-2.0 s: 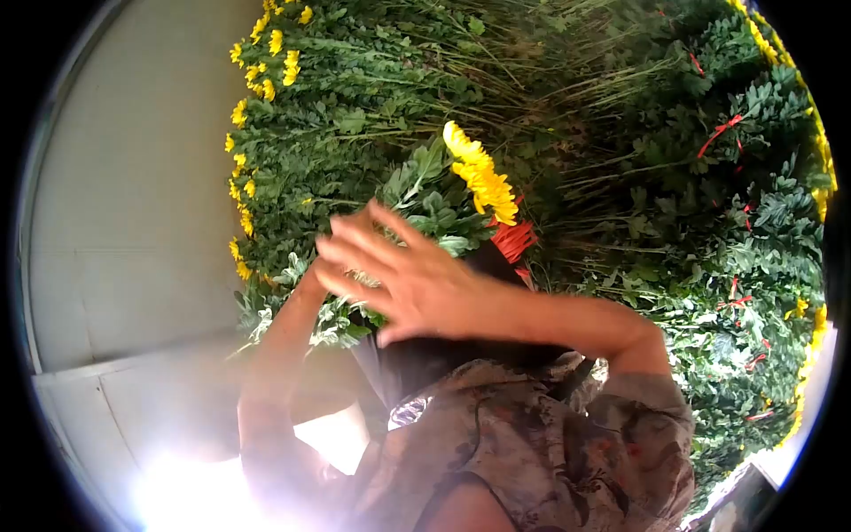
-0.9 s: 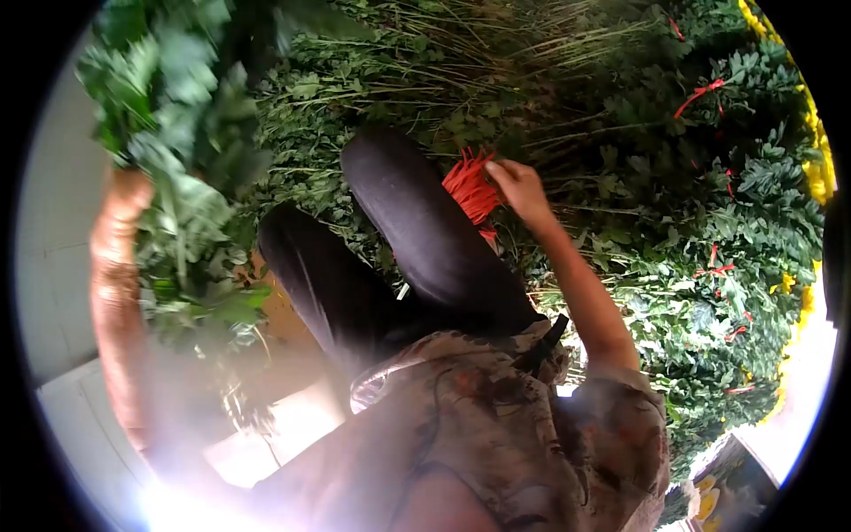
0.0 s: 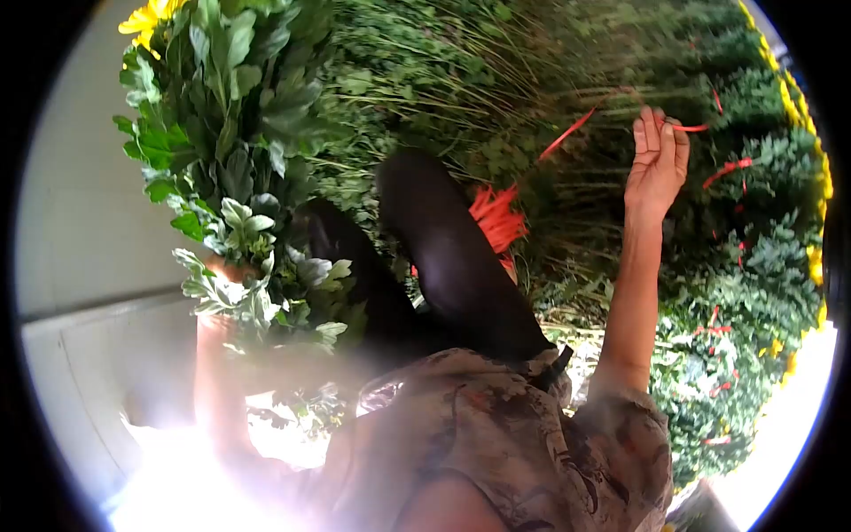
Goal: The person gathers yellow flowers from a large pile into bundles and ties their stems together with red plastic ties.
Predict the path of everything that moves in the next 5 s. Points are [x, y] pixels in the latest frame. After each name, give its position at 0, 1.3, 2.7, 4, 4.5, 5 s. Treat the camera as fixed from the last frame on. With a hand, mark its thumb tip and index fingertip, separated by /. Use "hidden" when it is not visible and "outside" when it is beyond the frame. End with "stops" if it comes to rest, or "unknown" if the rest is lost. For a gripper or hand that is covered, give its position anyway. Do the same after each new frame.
bunch of yellow chrysanthemums: [239, 173] [351, 254] [341, 262] [344, 261] [356, 254] [351, 259]
red plastic tie: [625, 117] [304, 239] [334, 233] [336, 242] [348, 245] [342, 229]
left hand: [298, 253]/[303, 224] [357, 245]/[360, 232] [321, 230]/[330, 221] [319, 220]/[313, 225] [317, 190]/[318, 223] [353, 238]/[357, 229]
right hand: [668, 123]/[667, 120] [312, 221]/[312, 216] [352, 229]/[355, 222] [378, 269]/[381, 265] [387, 255]/[394, 269] [346, 225]/[351, 221]

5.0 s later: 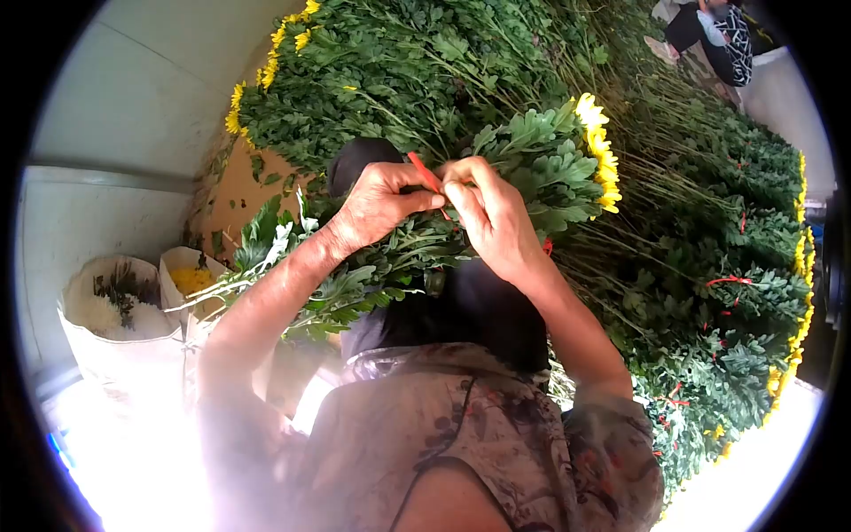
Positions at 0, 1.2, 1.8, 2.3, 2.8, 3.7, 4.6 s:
bunch of yellow chrysanthemums: [432, 223] [427, 229] [384, 244] [395, 225] [382, 249] [366, 237] [408, 227]
red plastic tie: [436, 189] [443, 208] [462, 220] hidden hidden hidden hidden
left hand: [440, 203]/[444, 194] [429, 199]/[436, 189] [422, 234]/[424, 198] [253, 332]/[209, 304] [267, 318]/[228, 300] [228, 259]/[185, 260] [213, 259]/[214, 246]
right hand: [452, 188]/[454, 185] [454, 205]/[453, 206] [455, 272]/[455, 203] [494, 244]/[465, 174] [526, 246]/[517, 175] [519, 244]/[518, 180] [517, 250]/[516, 186]

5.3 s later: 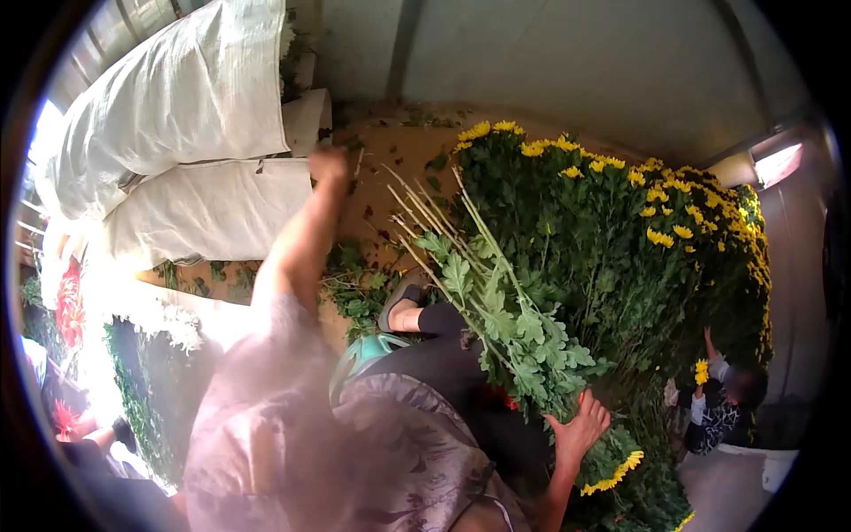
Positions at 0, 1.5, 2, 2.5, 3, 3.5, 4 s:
bunch of yellow chrysanthemums: [532, 346] [635, 406] [621, 372] [649, 422] outside outside outside
left hand: [343, 148]/[336, 146] [613, 456]/[679, 390] [622, 411]/[647, 371] [647, 469]/[688, 435] [709, 435]/[741, 400] [543, 298]/[568, 288] [536, 288]/[554, 276]
right hand: [548, 418]/[590, 391] [582, 374]/[597, 352] [541, 365]/[555, 356] [582, 399]/[604, 373] outside unknown

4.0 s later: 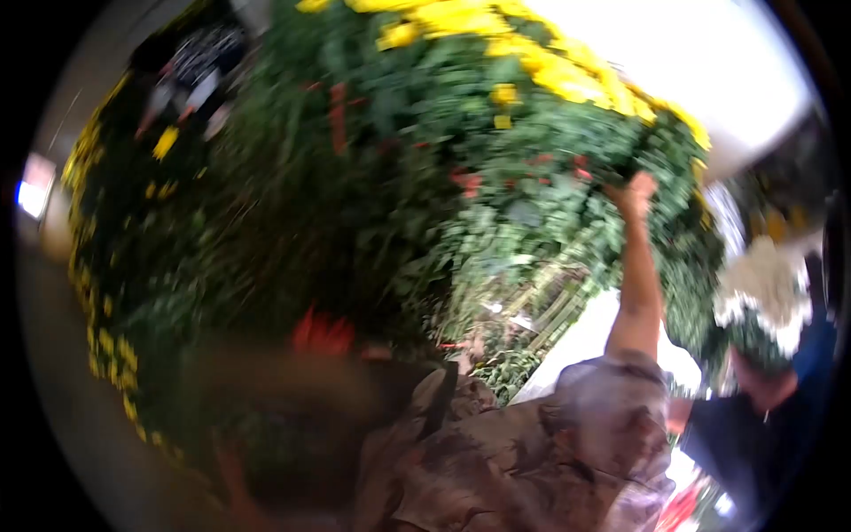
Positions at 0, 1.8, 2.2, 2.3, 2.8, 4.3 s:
bunch of yellow chrysanthemums: hidden [201, 441] [229, 451] [241, 455] [249, 449] [249, 435]
left hand: [239, 432]/[222, 420] [213, 445]/[215, 448] [232, 444]/[229, 438] [237, 451]/[238, 439] [250, 447]/[253, 438] [252, 449]/[254, 439]
right hand: [607, 188]/[641, 167] [222, 401]/[206, 387] [258, 417]/[239, 407] [249, 419]/[236, 403] [236, 422]/[222, 408] [250, 425]/[250, 412]

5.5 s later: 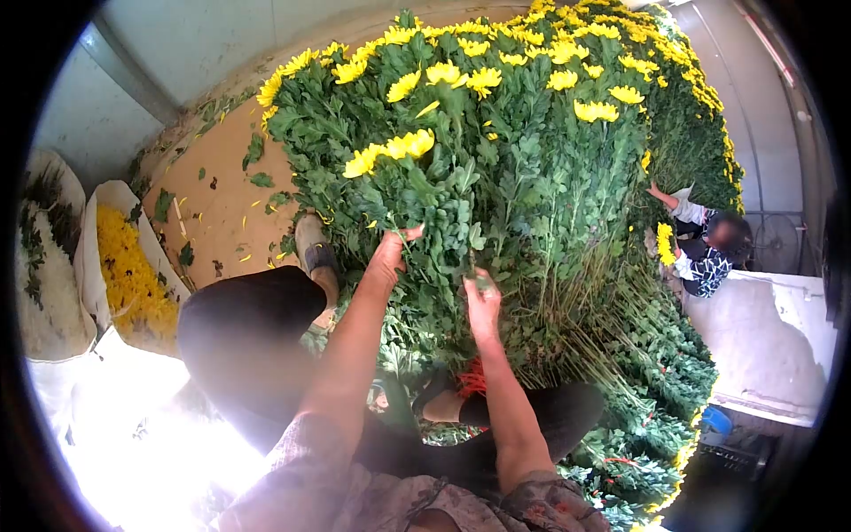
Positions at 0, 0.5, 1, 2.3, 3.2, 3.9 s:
bunch of yellow chrysanthemums: [423, 226] [427, 225] [406, 218] [384, 222] [384, 213] [373, 220]
left hand: [422, 227]/[415, 227] [425, 229]/[424, 226] [400, 227]/[410, 223] [401, 232]/[405, 225] [393, 204]/[405, 206] [388, 222]/[386, 216]
right hand: [464, 284]/[470, 270] [456, 281]/[461, 271] [487, 251]/[506, 230] [443, 243]/[469, 216] [457, 275]/[456, 265] [477, 180]/[490, 169]

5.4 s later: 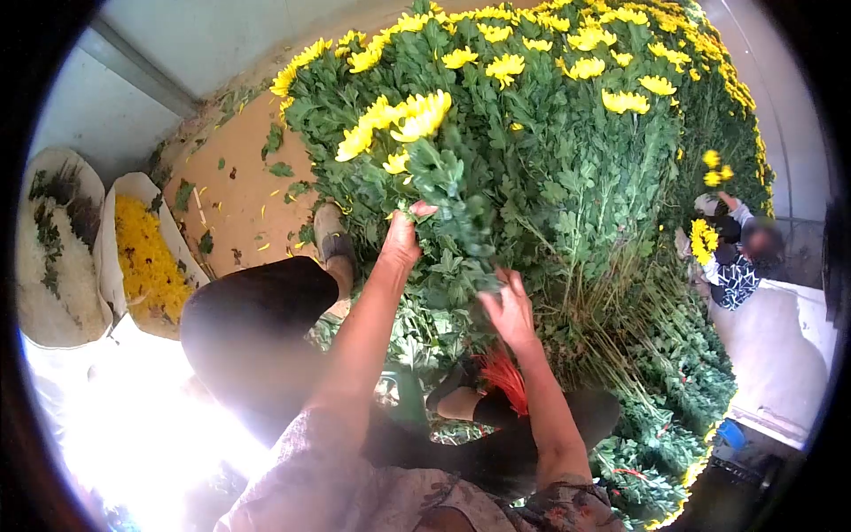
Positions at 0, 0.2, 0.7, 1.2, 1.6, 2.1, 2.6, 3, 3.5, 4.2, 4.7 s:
bunch of yellow chrysanthemums: [419, 206] [431, 201] [427, 182] [415, 202] [429, 190] [445, 194] [430, 201] [411, 213] [409, 211] [409, 208] [433, 209]
left hand: [430, 205]/[433, 199] [440, 200]/[445, 193] [422, 183]/[435, 176] [438, 195]/[437, 190] [429, 214]/[429, 205] [448, 217]/[452, 203] [430, 212]/[434, 199] [412, 221]/[418, 214] [403, 218]/[409, 208] [418, 213]/[423, 205] [436, 198]/[444, 190]
right hand: [483, 294]/[499, 265] [473, 263]/[512, 223] [485, 235]/[477, 211] [449, 254]/[449, 227] [625, 176]/[639, 173] [619, 176]/[644, 175] [505, 196]/[522, 172] [560, 201]/[586, 191] [544, 245]/[544, 246] [526, 236]/[534, 223] [466, 265]/[468, 238]

